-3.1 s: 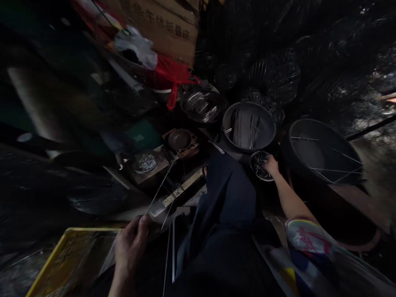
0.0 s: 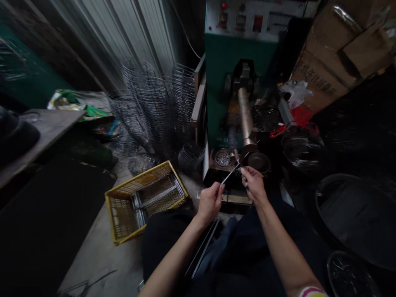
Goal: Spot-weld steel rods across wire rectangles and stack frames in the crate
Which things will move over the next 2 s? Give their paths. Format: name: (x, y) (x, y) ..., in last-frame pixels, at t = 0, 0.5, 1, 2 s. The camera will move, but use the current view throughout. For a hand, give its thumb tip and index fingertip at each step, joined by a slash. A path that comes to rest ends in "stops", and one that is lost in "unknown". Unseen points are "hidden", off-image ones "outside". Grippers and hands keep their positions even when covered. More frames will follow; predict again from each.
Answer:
wire rectangle with crossbar: (237, 167) (235, 169) (242, 164) (198, 201)
left hand: (223, 186)/(220, 196) (223, 186)/(220, 196) (226, 182)/(222, 192) (187, 201)/(185, 204)
right hand: (241, 168)/(242, 173) (240, 168)/(242, 172) (244, 167)/(245, 171) (228, 228)/(230, 231)

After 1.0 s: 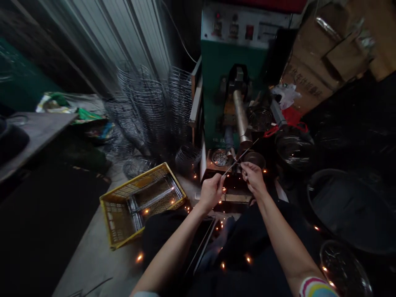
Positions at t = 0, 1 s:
wire rectangle with crossbar: (238, 161) (198, 198)
left hand: (224, 179)/(221, 187) (187, 199)/(186, 201)
right hand: (240, 163)/(242, 168) (228, 223)/(230, 226)

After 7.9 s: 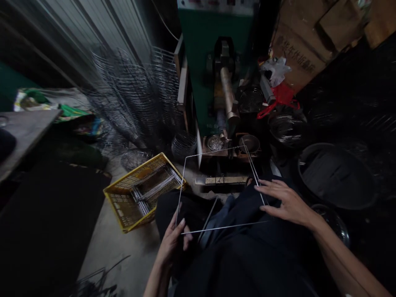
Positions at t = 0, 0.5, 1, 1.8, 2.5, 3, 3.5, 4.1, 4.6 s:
wire rectangle: (218, 188) (217, 190) (239, 190) (237, 189) (240, 187) (240, 185) (241, 182) (227, 125) (221, 118)
straight steel rod: (254, 172) (244, 178) (214, 188) (235, 186) (236, 185) (237, 183) (238, 180) (224, 123) (219, 114)
left hand: (186, 219)/(180, 206) (186, 217)/(180, 205) (206, 216)/(198, 203) (201, 226)/(191, 207) (203, 229)/(191, 208) (204, 225)/(191, 206) (208, 227)/(194, 206) (201, 147)/(191, 138) (201, 138)/(191, 131)
right hand: (263, 208)/(255, 188) (254, 213)/(245, 195) (226, 226)/(218, 206) (244, 234)/(235, 212) (247, 236)/(238, 213) (248, 231)/(239, 209) (249, 230)/(240, 209) (238, 150)/(239, 135) (236, 137)/(239, 126)

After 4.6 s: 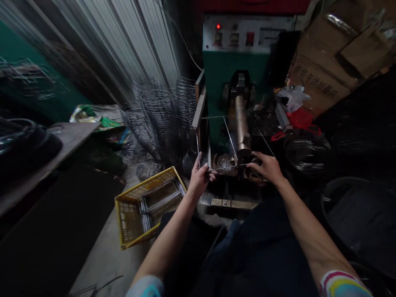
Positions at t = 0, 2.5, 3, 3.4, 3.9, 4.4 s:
wire rectangle: (233, 144) (247, 200) (246, 199) (245, 199) (243, 198) (236, 191)
small metal pin: hidden hidden hidden (345, 271) (299, 231) (240, 196)
left hand: (209, 164)/(201, 154) (234, 207)/(229, 212) unknown
right hand: (247, 165)/(251, 152) (367, 292)/(366, 294) (366, 289)/(363, 286) (347, 273)/(338, 256) (302, 232)/(301, 233) (242, 195)/(243, 198)

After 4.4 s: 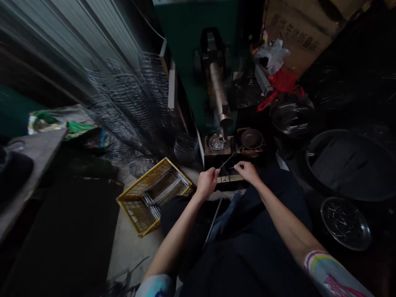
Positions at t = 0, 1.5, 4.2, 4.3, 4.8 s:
wire rectangle: (228, 163) (223, 143) hidden hidden hidden
small metal pin: (233, 167) (225, 145) hidden hidden hidden
left hand: (218, 169)/(215, 178) (210, 166)/(211, 175) unknown
right hand: (234, 166)/(235, 169) (226, 146)/(229, 150) (223, 212)/(224, 212) (224, 212)/(224, 212) (233, 226)/(234, 224)

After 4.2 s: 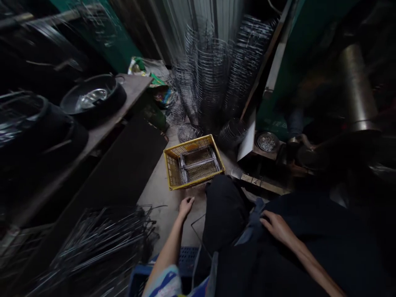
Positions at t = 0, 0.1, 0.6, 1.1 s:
right hand: (261, 219)/(260, 219) (261, 220)/(260, 219) (269, 240)/(268, 238) (263, 227)/(264, 226)

